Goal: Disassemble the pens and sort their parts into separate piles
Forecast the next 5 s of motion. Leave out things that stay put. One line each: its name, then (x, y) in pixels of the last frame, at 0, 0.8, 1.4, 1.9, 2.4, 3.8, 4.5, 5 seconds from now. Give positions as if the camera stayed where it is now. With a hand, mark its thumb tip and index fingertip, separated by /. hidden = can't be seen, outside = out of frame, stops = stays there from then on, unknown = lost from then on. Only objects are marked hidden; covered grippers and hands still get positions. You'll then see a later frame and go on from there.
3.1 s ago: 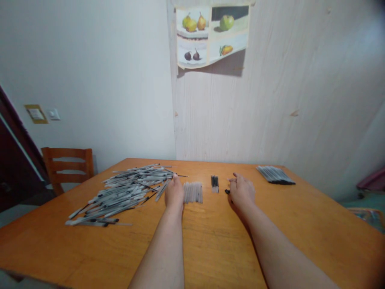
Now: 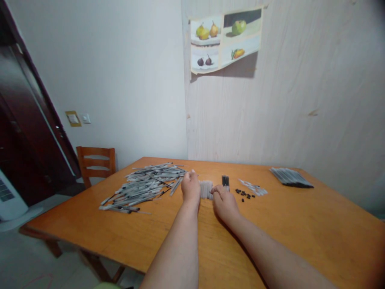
clear pen barrel: hidden hidden hidden hidden hidden (169, 189) (188, 171) (225, 165)
left hand: (193, 171)/(197, 176) (192, 172)/(195, 173) (175, 181)/(177, 181) (161, 188)/(163, 187) (161, 193)/(163, 193) (171, 190)/(172, 194) (182, 182)/(184, 187) (219, 175)/(219, 183)
right hand: (216, 193)/(211, 194) (213, 196)/(211, 196) (212, 197)/(211, 197) (213, 197)/(212, 196) (212, 197)/(212, 196) (211, 197)/(210, 197) (211, 197)/(209, 196) (224, 177)/(220, 181)

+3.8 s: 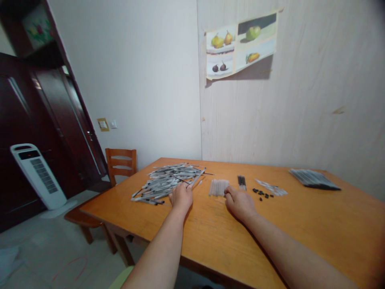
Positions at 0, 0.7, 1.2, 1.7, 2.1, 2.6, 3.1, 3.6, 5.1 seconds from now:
clear pen barrel: (188, 185) (206, 169) (242, 164) (233, 173) (224, 170) (221, 169) (219, 169) (209, 171) (215, 174)
clear pen cap: hidden hidden hidden hidden hidden hidden hidden (223, 190) (291, 195)
left hand: (190, 186)/(190, 190) (200, 179)/(202, 184) (237, 173)/(236, 181) unknown
right hand: (228, 194)/(226, 195) (228, 194)/(226, 193) (242, 174)/(237, 179) (232, 182)/(232, 189) (229, 184)/(229, 192) (226, 183)/(224, 189) (225, 184)/(222, 185) (222, 193)/(223, 199) (296, 197)/(296, 194)

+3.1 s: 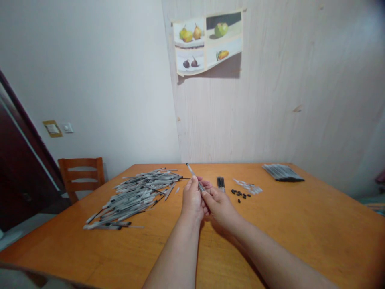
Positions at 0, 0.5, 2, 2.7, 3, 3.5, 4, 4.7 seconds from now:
clear pen barrel: (194, 176) (184, 178) (191, 181) (196, 181) (202, 178) (219, 183) (211, 177) (202, 181)
clear pen cap: hidden (200, 200) (266, 192) stops
left hand: (194, 175)/(200, 180) (183, 175)/(187, 177) (192, 179)/(195, 180) (199, 180)/(200, 180) (206, 181)/(206, 181) (217, 191)/(215, 188) unknown
right hand: (201, 192)/(199, 194) (200, 202)/(201, 209) (270, 194)/(270, 190) unknown

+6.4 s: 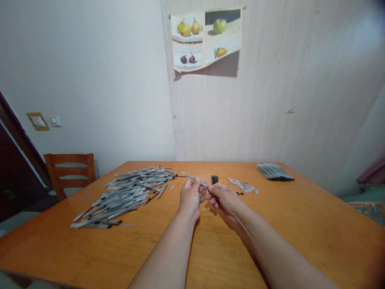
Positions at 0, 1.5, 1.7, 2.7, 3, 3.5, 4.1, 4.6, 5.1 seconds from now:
clear pen barrel: (195, 180) (192, 181) (192, 182) (195, 182) (194, 182) (178, 183) (179, 182) stops
small black pen end plug: (209, 188) (241, 195) (242, 195) hidden hidden hidden hidden hidden hidden
black ink refill: hidden hidden hidden hidden (210, 190) (207, 186) (219, 179) (218, 182) (218, 182)
left hand: (199, 177)/(200, 183) (194, 179)/(195, 182) (194, 179)/(195, 182) (197, 180)/(199, 184) (197, 179)/(198, 183) (177, 178)/(178, 180) (178, 175)/(180, 180) (181, 176)/(182, 180) (182, 176)/(183, 180)
right hand: (209, 188)/(209, 193) (244, 201)/(246, 199) (245, 201)/(247, 199) (214, 189)/(216, 193) (212, 191)/(214, 195) (223, 190)/(225, 193) (228, 187)/(229, 191) (224, 188)/(227, 192) (222, 189)/(224, 194)

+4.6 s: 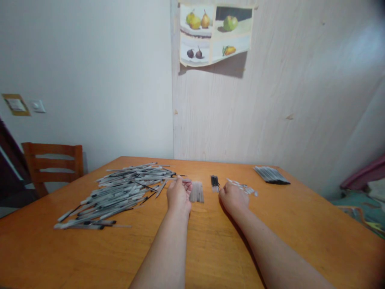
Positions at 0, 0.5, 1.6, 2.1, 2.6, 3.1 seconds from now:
clear pen barrel: (182, 181) (182, 180) (184, 182) (177, 175) (180, 186) (182, 188)
left hand: (182, 174)/(183, 179) (183, 174)/(183, 179) (185, 174)/(185, 179) (180, 177)/(182, 181) (179, 190)/(179, 192) (178, 191)/(179, 190)
right hand: (224, 189)/(226, 193) (222, 190)/(223, 195) (222, 190)/(221, 193) (223, 191)/(220, 192) stops

